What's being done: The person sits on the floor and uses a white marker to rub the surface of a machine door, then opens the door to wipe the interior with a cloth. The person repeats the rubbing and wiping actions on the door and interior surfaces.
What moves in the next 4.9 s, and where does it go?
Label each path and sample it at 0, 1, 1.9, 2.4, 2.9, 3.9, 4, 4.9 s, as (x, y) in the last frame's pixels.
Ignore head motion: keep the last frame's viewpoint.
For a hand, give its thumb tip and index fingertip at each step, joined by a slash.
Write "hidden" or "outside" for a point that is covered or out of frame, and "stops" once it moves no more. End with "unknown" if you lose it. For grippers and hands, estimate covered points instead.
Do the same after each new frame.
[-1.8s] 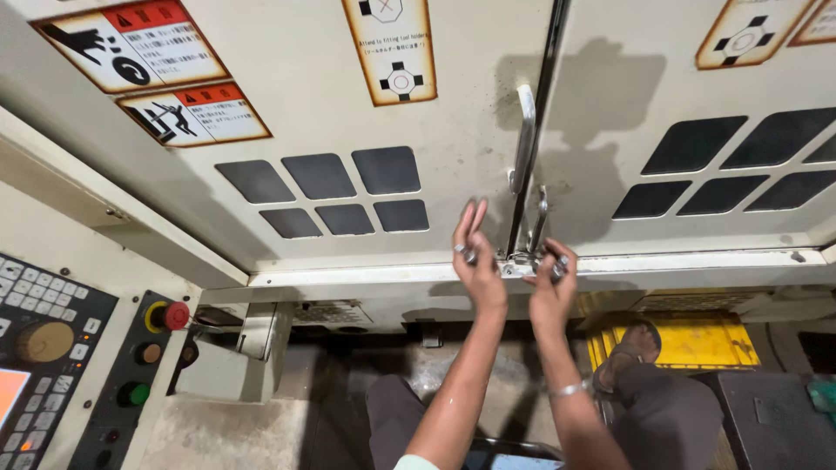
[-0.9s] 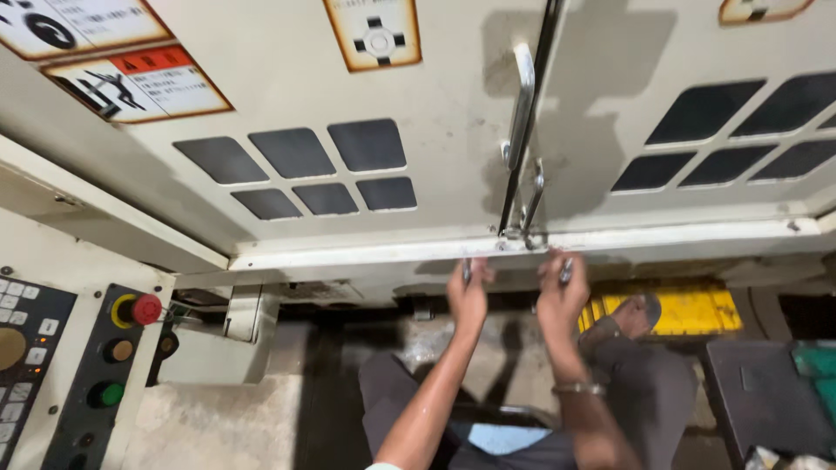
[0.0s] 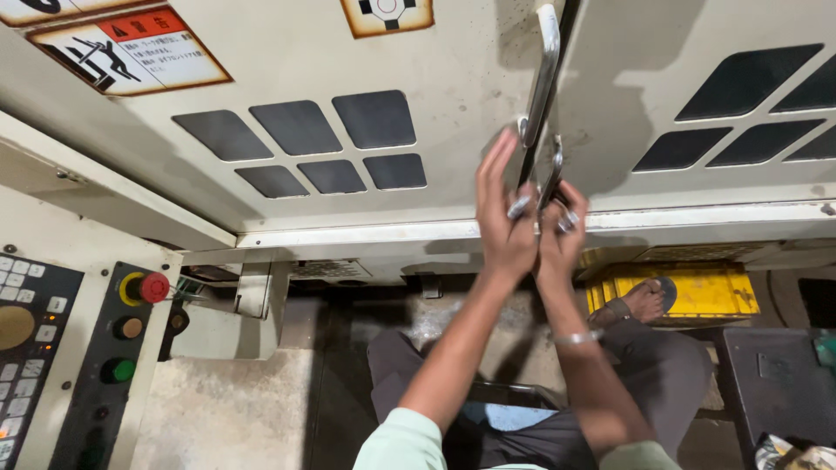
short steel rod: (519, 206) (487, 333) (520, 335) (603, 352) outside (618, 396) (572, 397) (496, 390)
short steel rod: (567, 222) (532, 351) (541, 345) (617, 344) outside (633, 397) (586, 397) (506, 392)
small dark metal gauge: (771, 366) (771, 366) (771, 366) (771, 366) (800, 350) (596, 364) (552, 369) (465, 383)
left hand: (537, 194)/(508, 158) (485, 324)/(499, 332) (521, 339)/(536, 325) (602, 321)/(598, 286) (768, 366)/(745, 313) (574, 364)/(582, 363) (540, 367)/(549, 364) (494, 364)/(498, 353)
right hand: (548, 206)/(556, 186) (525, 352)/(520, 354) (524, 322)/(523, 310) (619, 347)/(607, 328) outside (628, 403)/(613, 405) (580, 400)/(570, 407) (482, 392)/(494, 391)

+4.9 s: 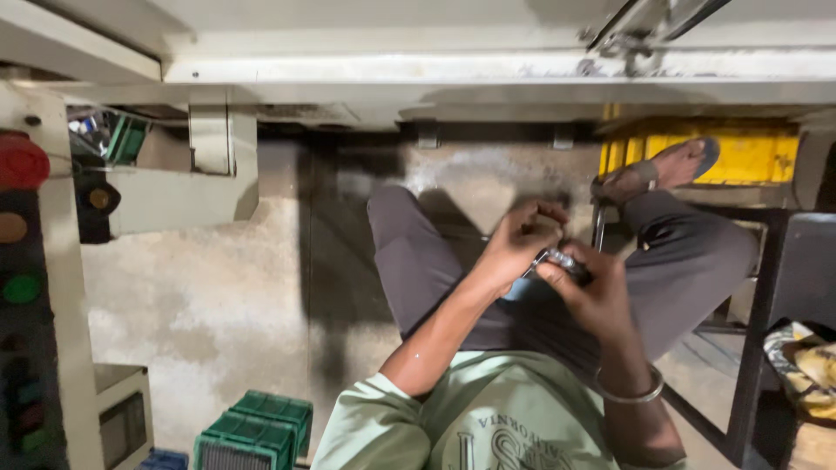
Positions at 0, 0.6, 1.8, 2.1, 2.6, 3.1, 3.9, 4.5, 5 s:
short steel rod: (559, 262) (557, 239) (563, 278) (541, 230) (556, 229) (563, 226) outside hidden hidden
short steel rod: (571, 265) (568, 243) (586, 277) (560, 228) (563, 232) (569, 227) outside hidden hidden
small dark metal gauge: (536, 262) (533, 234) (523, 204) (529, 212) (533, 224) (534, 223) (696, 243) (802, 268) (810, 276)
left hand: (556, 232)/(561, 218) (557, 204)/(564, 200) (540, 172)/(535, 166) (547, 180)/(549, 177) (560, 188)/(559, 181) (562, 189)/(566, 186) (716, 224)/(709, 227) (812, 284)/(803, 264) (834, 297)/(811, 256)
right hand: (542, 265)/(554, 263) (544, 240)/(549, 240) (572, 260)/(564, 261) (549, 234)/(548, 234) (544, 237)/(551, 226) (545, 225)/(552, 223) outside outside outside

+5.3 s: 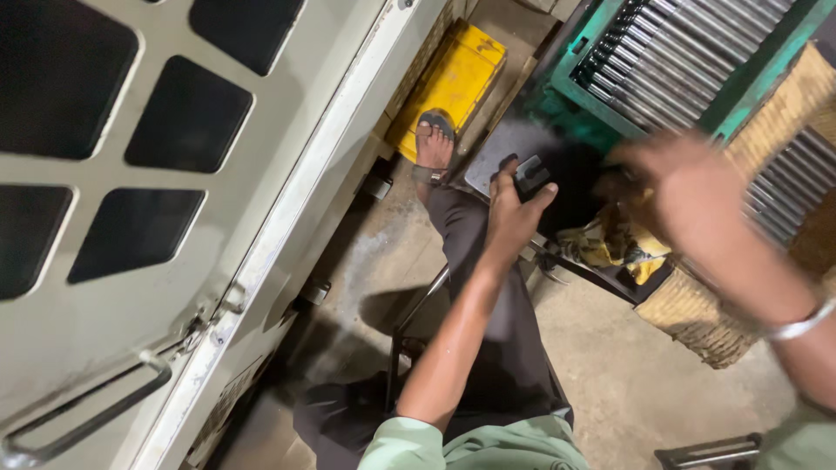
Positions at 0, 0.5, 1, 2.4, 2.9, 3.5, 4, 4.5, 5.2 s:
small dark metal gauge: (530, 176) (484, 177) stops
yellow and white striped cloth: (614, 239) (584, 203) (362, 330) (376, 415) (538, 209) (582, 137) (573, 186) (591, 160) (505, 352)
left hand: (552, 187)/(511, 159) (473, 249)/(464, 224) (318, 366)/(339, 313) (381, 397)/(366, 383) (430, 394)/(437, 374) (389, 386)/(400, 372) (394, 377)/(405, 364) (375, 380)/(386, 369) outside
right hand: (611, 179)/(619, 163) (565, 220)/(556, 196) (339, 345)/(331, 318) (393, 426)/(367, 416) (547, 218)/(564, 202) (617, 121)/(616, 120) (515, 256)/(553, 222) (577, 159)/(619, 147) outside

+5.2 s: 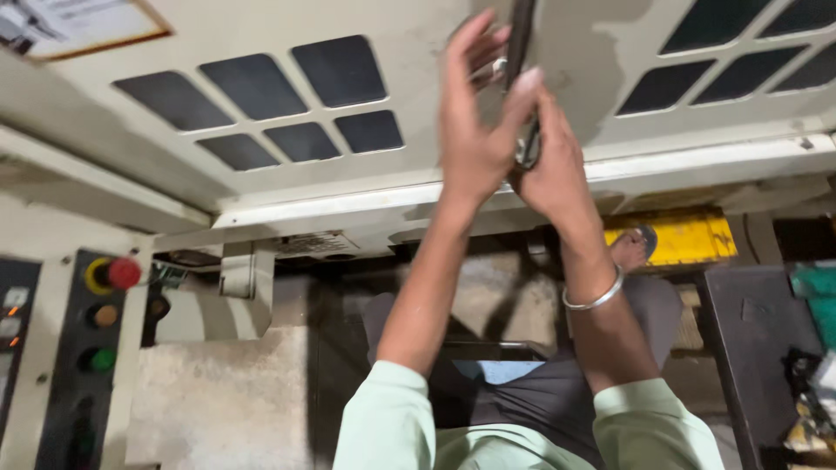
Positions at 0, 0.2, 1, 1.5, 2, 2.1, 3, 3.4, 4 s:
left hand: (532, 80)/(487, 31) (549, 6)/outside (543, 23)/(520, 67) (569, 20)/(551, 38) (563, 4)/(552, 29) (563, 0)/(549, 32) (554, 11)/(543, 31) (547, 11)/(540, 23) (546, 18)/(548, 7)
right hand: (508, 150)/(535, 70) (515, 159)/(532, 128) (608, 204)/(596, 203) (520, 104)/(551, 72) (521, 80)/(527, 95) (520, 81)/(524, 88) (524, 82)/(524, 73) (522, 81)/(521, 69) (523, 82)/(522, 63)

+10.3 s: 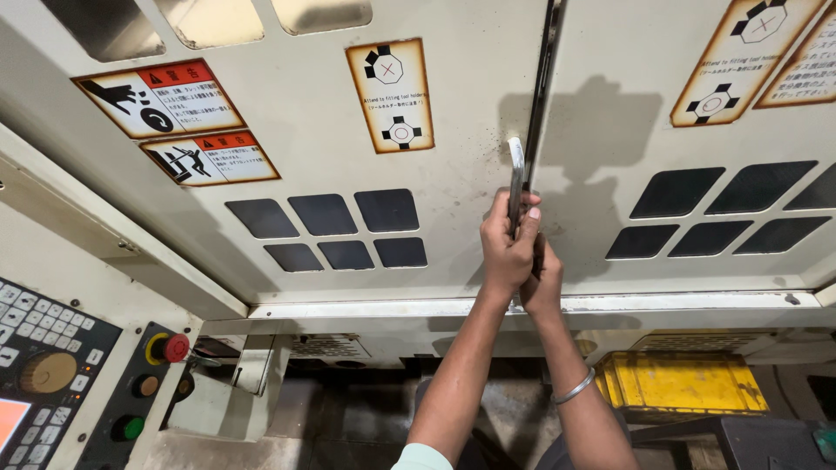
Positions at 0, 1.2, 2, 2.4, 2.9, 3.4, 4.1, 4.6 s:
right hand: (517, 247)/(518, 236) (517, 250)/(519, 235) (519, 250)/(521, 235) (522, 273)/(529, 241) (489, 402)/(491, 391) (504, 393)/(503, 378) (526, 272)/(529, 235) (526, 267)/(531, 251)

